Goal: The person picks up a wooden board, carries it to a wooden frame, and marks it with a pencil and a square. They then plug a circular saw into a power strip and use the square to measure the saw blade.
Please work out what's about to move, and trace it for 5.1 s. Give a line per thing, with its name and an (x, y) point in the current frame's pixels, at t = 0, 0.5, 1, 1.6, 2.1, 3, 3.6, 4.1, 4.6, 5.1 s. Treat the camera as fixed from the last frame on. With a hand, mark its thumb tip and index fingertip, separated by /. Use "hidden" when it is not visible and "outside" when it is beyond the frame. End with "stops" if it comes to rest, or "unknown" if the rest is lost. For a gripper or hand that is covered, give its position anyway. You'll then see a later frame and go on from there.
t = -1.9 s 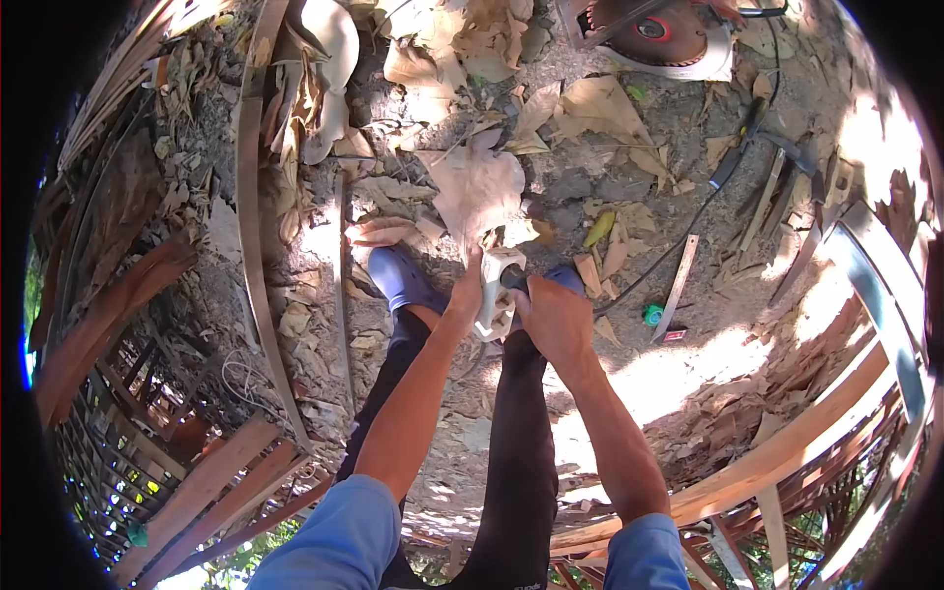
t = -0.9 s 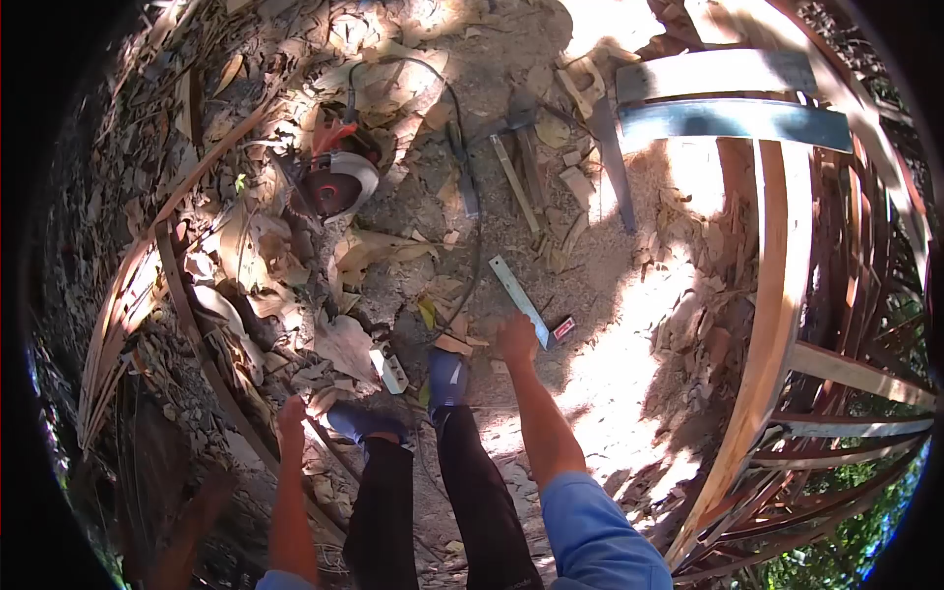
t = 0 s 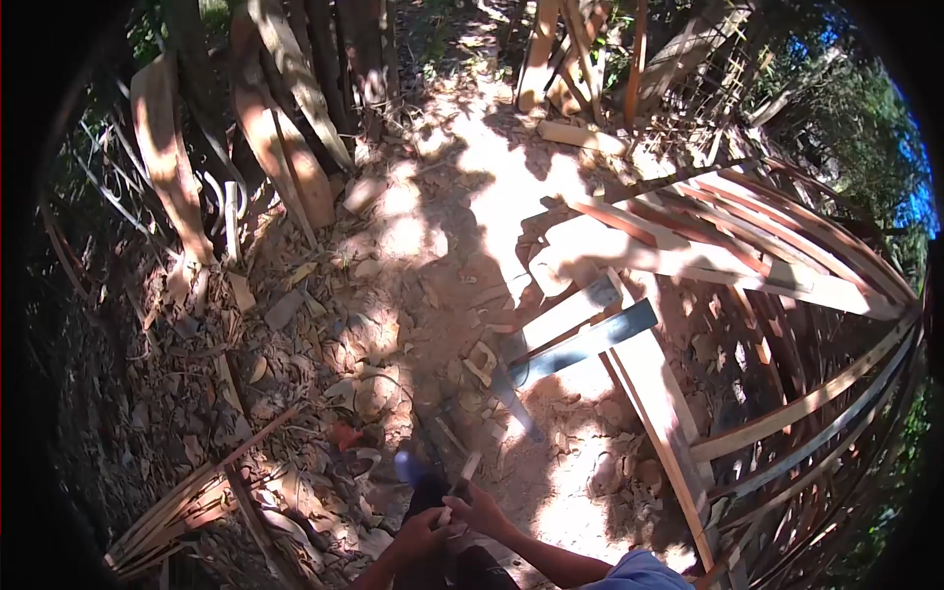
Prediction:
metal try square with red label: (462, 484) (403, 287) (438, 149) (556, 106) (516, 171) (515, 138) (603, 201) (587, 198) (563, 202) (555, 206)
black pencil: hidden hidden hidden hidden hidden hidden (555, 185) (557, 166) (543, 150) (541, 156)
left hand: (453, 527)/(445, 508) (395, 288)/(382, 317) (445, 114)/(433, 132) (544, 54)/(541, 66) (512, 86)/(519, 91) (540, 95)/(535, 99) (609, 161)/(600, 172) (599, 165)/(592, 173) (602, 171)/(594, 189) (620, 184)/(619, 198)
right hand: (447, 498)/(458, 489) (862, 87)/(829, 76) unknown

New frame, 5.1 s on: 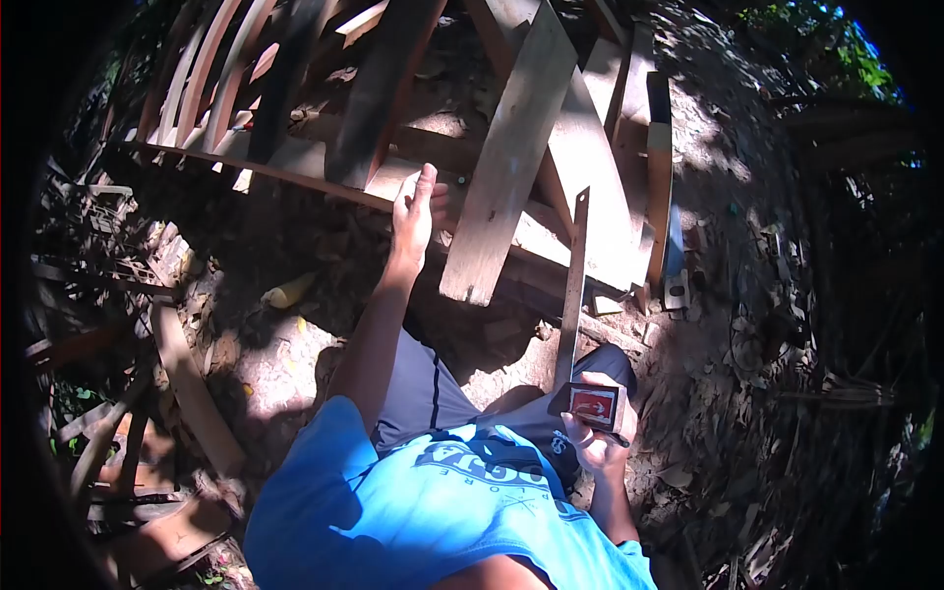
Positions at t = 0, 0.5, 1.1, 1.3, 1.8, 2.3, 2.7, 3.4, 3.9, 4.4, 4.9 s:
metal try square with red label: (571, 317) (547, 326) (525, 284) (510, 276) (507, 275) (525, 272) stops
black pencil: (614, 437) (594, 430) (529, 364) (505, 345) (491, 325) (498, 313) (557, 324) (609, 294) (583, 257) (571, 243) (567, 237)
left hand: (424, 170)/(435, 175) (457, 157)/(456, 165) (466, 257)/(467, 253) (471, 297)/(486, 308) (475, 346)/(483, 285) (518, 333)/(515, 283) (518, 330)/(505, 304) (518, 325)/(503, 304) (509, 333)/(497, 308) stops
right hand: (561, 413)/(588, 380) (542, 414)/(566, 377) (503, 364)/(522, 322) (492, 354)/(507, 306) (485, 335)/(501, 292) (492, 332)/(504, 296) (539, 331)/(537, 303) (597, 279)/(588, 277) (572, 250)/(567, 248) (561, 237)/(556, 231) (561, 229)/(554, 221)

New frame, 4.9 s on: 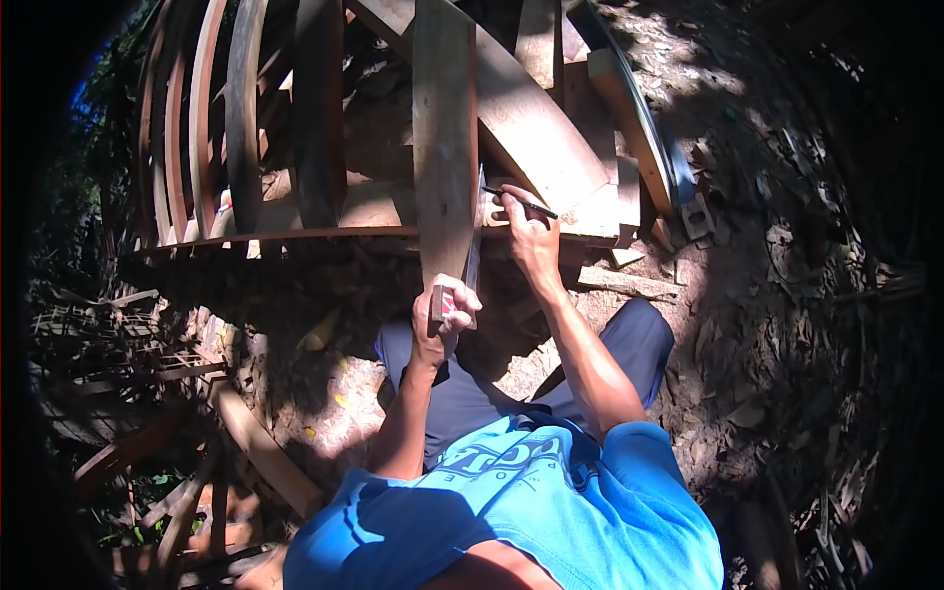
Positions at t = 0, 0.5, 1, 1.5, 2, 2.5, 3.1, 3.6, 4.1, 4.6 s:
metal try square with red label: (472, 260) (472, 262) (471, 261) (472, 263) (473, 256) (469, 261) (469, 264) (469, 264) (470, 261) (583, 284)
black pencil: (521, 202) (518, 203) (518, 202) (559, 225) (570, 235) (549, 221) (523, 207) (526, 220) (548, 269) (603, 304)
left hand: (464, 321)/(463, 297) (464, 320)/(462, 297) (466, 319)/(462, 300) (468, 317)/(463, 297) (469, 316)/(465, 296) (467, 315)/(463, 295) (473, 311)/(466, 291) (473, 310)/(466, 292) (476, 320)/(467, 296) (453, 332)/(428, 246)
right hand: (509, 197)/(504, 191) (506, 197)/(502, 190) (509, 197)/(504, 189) (549, 218)/(546, 203) (560, 227)/(558, 213) (539, 216)/(537, 205) (515, 204)/(513, 190) (517, 218)/(514, 207) (531, 263)/(520, 255) (577, 320)/(564, 326)

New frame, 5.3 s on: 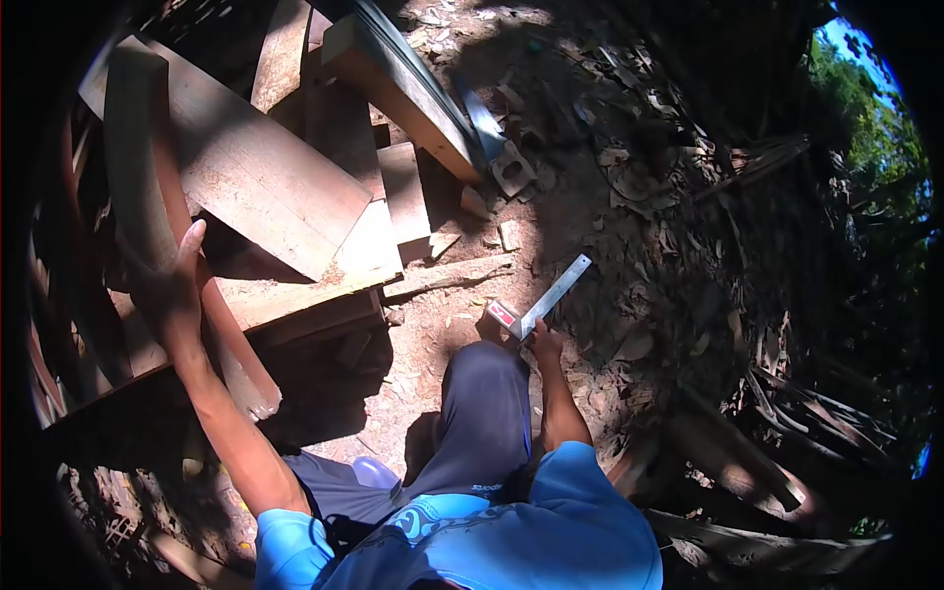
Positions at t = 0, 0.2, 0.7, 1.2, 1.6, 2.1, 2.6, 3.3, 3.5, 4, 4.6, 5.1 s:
short curved wooden board: (165, 236) (151, 202) (124, 203) outside outside (661, 1) (731, 13) (712, 4) (707, 19) (618, 85) (586, 81) (594, 78)
left hand: (194, 219)/(126, 211) (195, 217)/(113, 223) (169, 189)/(86, 201) outside outside outside/(645, 2) (741, 10)/(727, 12) outside (717, 4)/(692, 23) (622, 72)/(602, 82) (592, 72)/(565, 73) (602, 77)/(582, 81)
right hand: (544, 316)/(539, 325) (614, 283)/(594, 296) unknown

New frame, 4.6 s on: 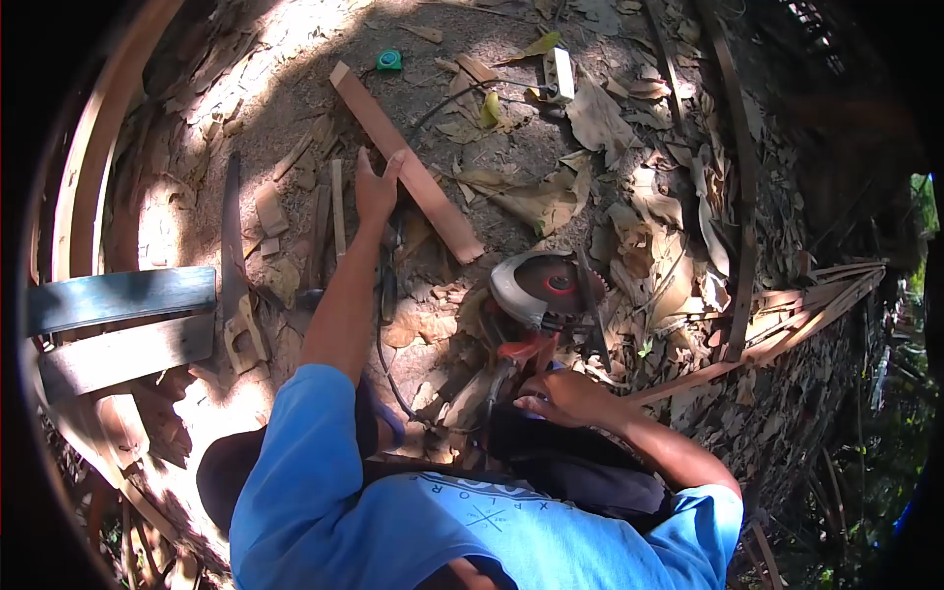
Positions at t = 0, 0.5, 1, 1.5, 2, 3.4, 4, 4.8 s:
left hand: (401, 149)/(360, 149) (396, 176)/(373, 174) (407, 189)/(406, 197) (518, 239)/(509, 241) (549, 266)/(535, 261) (492, 261)/(502, 260) (520, 247)/(514, 259) (522, 249)/(510, 271)
right hand: (523, 403)/(525, 396) (508, 403)/(519, 402) (502, 399)/(516, 397) (570, 365)/(557, 371) (597, 353)/(567, 355) (604, 385)/(600, 376) (607, 381)/(610, 382) (612, 374)/(603, 377)

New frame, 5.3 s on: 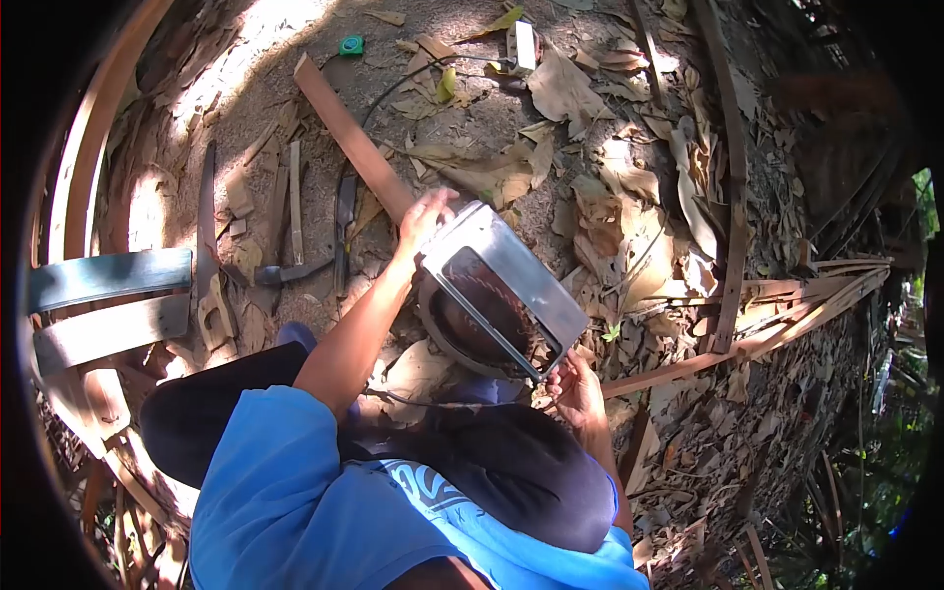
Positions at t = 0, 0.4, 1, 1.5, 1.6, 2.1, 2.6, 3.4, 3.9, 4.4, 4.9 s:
metal try square with red label: hidden hidden hidden hidden hidden hidden hidden (213, 471) (236, 462) stops
red circular saw: (497, 295) (499, 297) (495, 293) (490, 302) (488, 303) (486, 303) (517, 260) (497, 235) (469, 229) (490, 230) (495, 233)
left hand: (446, 193)/(455, 198) (460, 193)/(461, 191) (458, 171)/(466, 186) (482, 210)/(479, 213) (483, 212)/(473, 222) (465, 186)/(460, 214) (547, 134)/(534, 157) (210, 316)/(223, 314) (251, 454)/(264, 461) (248, 441)/(266, 455) (244, 440)/(260, 455)
right hand: (574, 350)/(564, 359) (564, 360)/(568, 360) (587, 318)/(571, 323) (572, 316)/(559, 320) (574, 319)/(560, 327) (568, 309)/(547, 311) (594, 296)/(575, 285) (559, 182)/(585, 189) (396, 179)/(423, 165) (422, 186)/(458, 194) (433, 199)/(466, 201)

